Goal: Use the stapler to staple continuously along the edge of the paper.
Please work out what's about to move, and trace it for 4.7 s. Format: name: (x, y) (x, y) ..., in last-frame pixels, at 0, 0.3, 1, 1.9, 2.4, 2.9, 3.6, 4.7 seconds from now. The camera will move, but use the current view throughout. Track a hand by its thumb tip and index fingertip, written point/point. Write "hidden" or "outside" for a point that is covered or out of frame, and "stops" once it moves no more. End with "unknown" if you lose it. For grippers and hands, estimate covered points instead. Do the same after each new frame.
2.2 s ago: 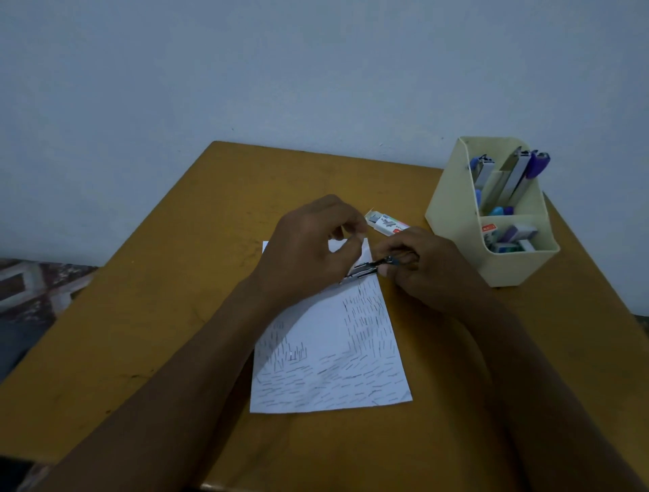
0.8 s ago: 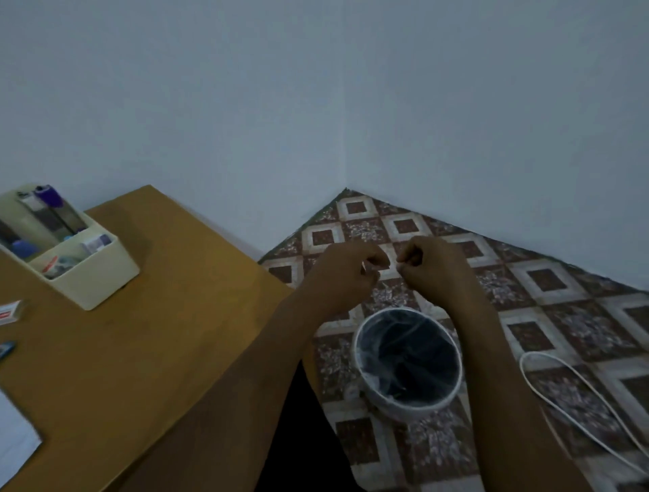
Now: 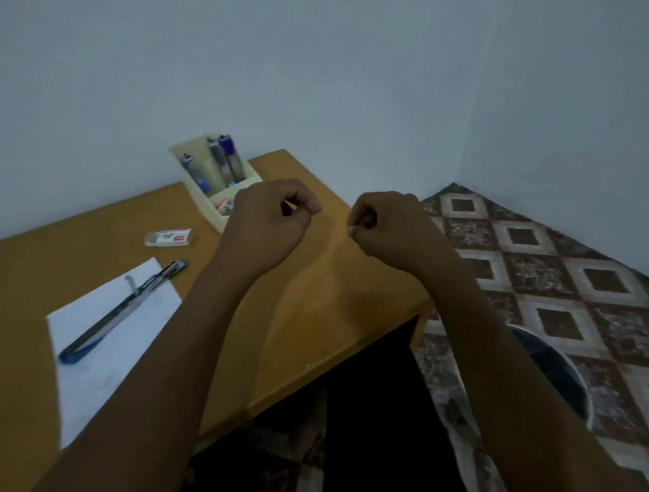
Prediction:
small white staple box: (168, 238) (167, 239) (164, 240) (143, 254) (146, 250) (113, 246) (95, 243) (84, 239)
strip of staples: hidden hidden hidden hidden (108, 257) (119, 255) (122, 255) (143, 275)
left hand: (305, 208)/(322, 210) (162, 224)/(176, 223) (99, 258)/(107, 253) (127, 268)/(128, 260) (100, 258)/(101, 261) (110, 256)/(112, 256) (122, 263)/(122, 253) (136, 286)/(129, 268)
right hand: (356, 227)/(351, 229) (218, 237)/(217, 244) (167, 245)/(171, 234) (147, 264)/(142, 252) (156, 255)/(148, 239) (130, 242)/(128, 241) (126, 251)/(123, 251) (146, 272)/(137, 266)

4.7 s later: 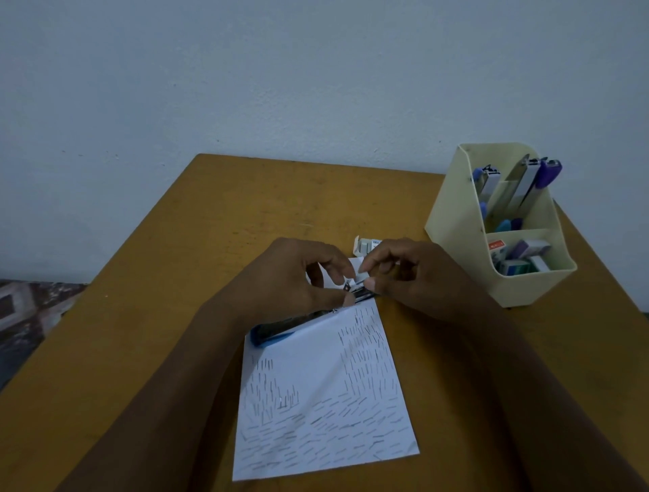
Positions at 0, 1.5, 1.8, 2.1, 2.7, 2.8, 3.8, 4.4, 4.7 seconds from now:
blue stapler: (316, 312) (340, 301) (342, 301) (342, 300) (349, 296) (351, 295) (340, 276) (343, 271) (353, 252)
left hand: (355, 298)/(358, 275) (345, 300)/(351, 286) (341, 300)/(344, 289) (339, 300)/(344, 290) (341, 298)/(343, 290) (345, 297)/(346, 290) (319, 274)/(308, 273) (317, 272)/(310, 260) (351, 278)/(339, 264)
right hand: (363, 281)/(359, 270) (362, 296)/(351, 286) (357, 299)/(339, 288) (358, 302)/(349, 291) (372, 293)/(369, 275) (372, 294)/(367, 277) (372, 256)/(373, 252) (375, 248)/(382, 242) (359, 250)/(367, 249)

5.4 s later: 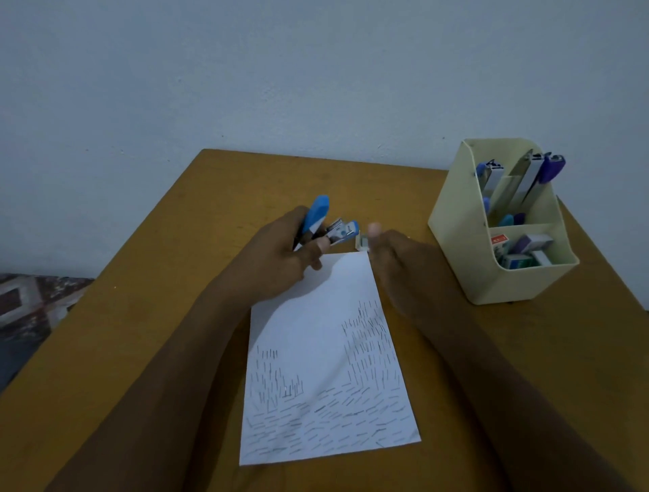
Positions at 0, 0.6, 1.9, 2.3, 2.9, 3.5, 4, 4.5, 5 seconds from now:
blue stapler: (320, 223) (301, 218) (271, 198) (274, 217) (276, 219) (309, 262) (322, 256) (329, 287) (327, 256)
white paper with rows of staples: (322, 350) (327, 353) (348, 306) (363, 290) (361, 301) (364, 294) (362, 292) (365, 288) (362, 275)
left hand: (329, 235)/(330, 227) (305, 227)/(304, 225) (278, 204)/(276, 206) (277, 223)/(277, 214) (286, 228)/(284, 220) (317, 280)/(313, 254) (333, 280)/(313, 236) (335, 270)/(332, 276) (333, 237)/(316, 275)
right hand: (368, 235)/(371, 256) (313, 288)/(372, 247) (396, 220)/(407, 205) (420, 211)/(435, 193) (408, 219)/(418, 200) (418, 213)/(434, 193) (400, 219)/(401, 210) (402, 218)/(398, 206) (392, 224)/(386, 217)

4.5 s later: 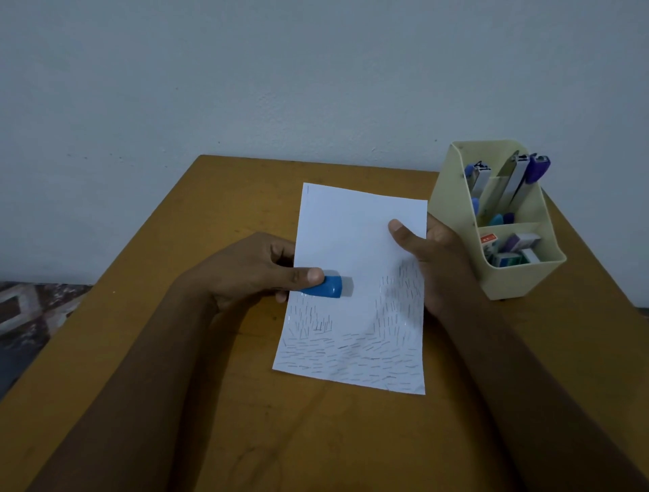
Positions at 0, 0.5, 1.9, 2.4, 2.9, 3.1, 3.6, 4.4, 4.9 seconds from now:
blue stapler: (323, 287) (321, 258) (335, 272) (339, 275) (340, 273) (326, 269) (318, 258) (283, 255) (320, 277)
white paper with rows of staples: (357, 287) (355, 275) (361, 254) (361, 253) (361, 251) (360, 253) (360, 252) (365, 250) (359, 244)
left hand: (328, 271)/(327, 277) (326, 238)/(311, 277) (346, 261)/(331, 285) (345, 264)/(332, 283) (344, 261)/(335, 273) (341, 253)/(325, 281) (335, 249)/(313, 282) (303, 235)/(300, 272) (322, 278)/(326, 282)
right hand: (394, 219)/(390, 207) (385, 226)/(379, 219) (387, 224)/(384, 218) (388, 223)/(386, 218) (389, 223)/(385, 216) (386, 225)/(383, 219) (388, 226)/(385, 218) (393, 224)/(388, 215) (390, 222)/(386, 210)

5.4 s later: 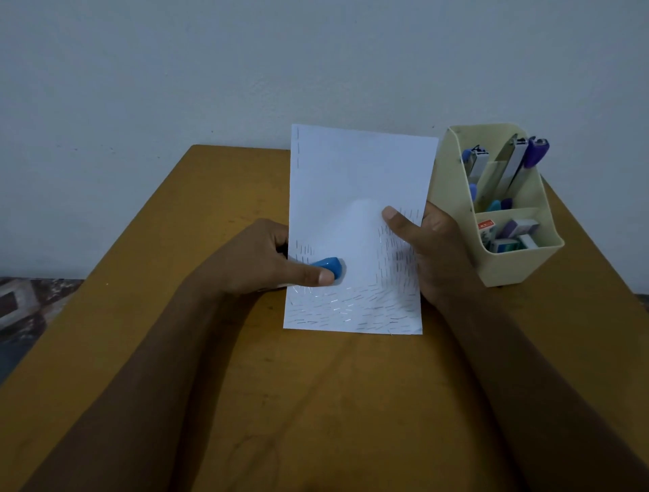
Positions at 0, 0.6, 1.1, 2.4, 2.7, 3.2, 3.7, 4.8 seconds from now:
blue stapler: (324, 268) (326, 270) (325, 284) (333, 272) (325, 261) (319, 230) (335, 226) (341, 238)
white paper with rows of staples: (358, 231) (354, 236) (354, 237) (353, 236) (342, 224) (325, 192) (335, 188) (344, 175)
left hand: (327, 272)/(321, 268) (337, 278)/(332, 259) (333, 291)/(316, 282) (336, 277)/(336, 256) (331, 264)/(326, 247) (325, 224)/(308, 260) (344, 220)/(340, 240) (354, 238)/(346, 242)
right hand: (388, 208)/(387, 197) (381, 212)/(380, 200) (382, 212)/(379, 201) (381, 211)/(379, 201) (365, 233)/(361, 217) (420, 186)/(363, 187) (340, 221)/(351, 207) (370, 210)/(379, 197)

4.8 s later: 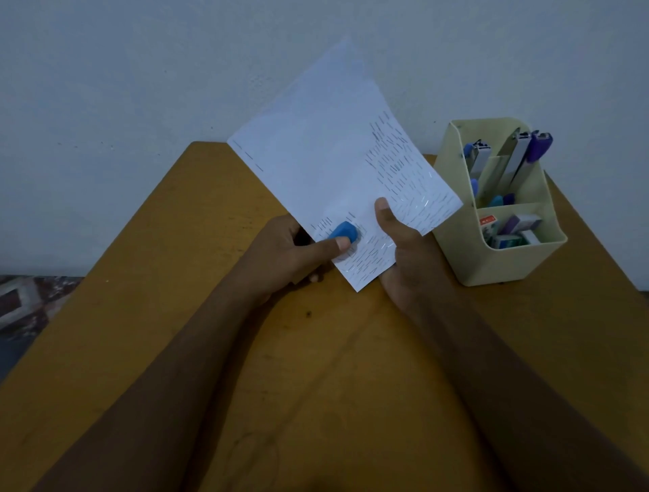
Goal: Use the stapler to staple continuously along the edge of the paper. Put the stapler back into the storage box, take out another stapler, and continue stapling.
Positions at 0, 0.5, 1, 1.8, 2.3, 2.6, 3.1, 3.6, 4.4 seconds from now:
blue stapler: (342, 234) (340, 229) (337, 228) (341, 230) (339, 226) (338, 225) (338, 227) (260, 174) (341, 219)
white paper with rows of staples: (345, 170) (341, 168) (340, 170) (341, 168) (339, 168) (336, 169) (336, 172) (342, 188) (344, 260)
left hand: (355, 233)/(346, 238) (345, 229)/(335, 247) (344, 232)/(339, 239) (356, 229)/(337, 250) (348, 228)/(335, 247) (345, 229)/(334, 247) (346, 228)/(340, 231) (262, 171)/(273, 192) (348, 230)/(332, 206)
right hand: (371, 206)/(380, 193) (354, 219)/(369, 191) (348, 228)/(367, 201) (365, 212)/(377, 191) (351, 224)/(366, 192) (348, 226)/(363, 198) (347, 224)/(364, 194) (363, 220)/(378, 198) (396, 243)/(405, 270)

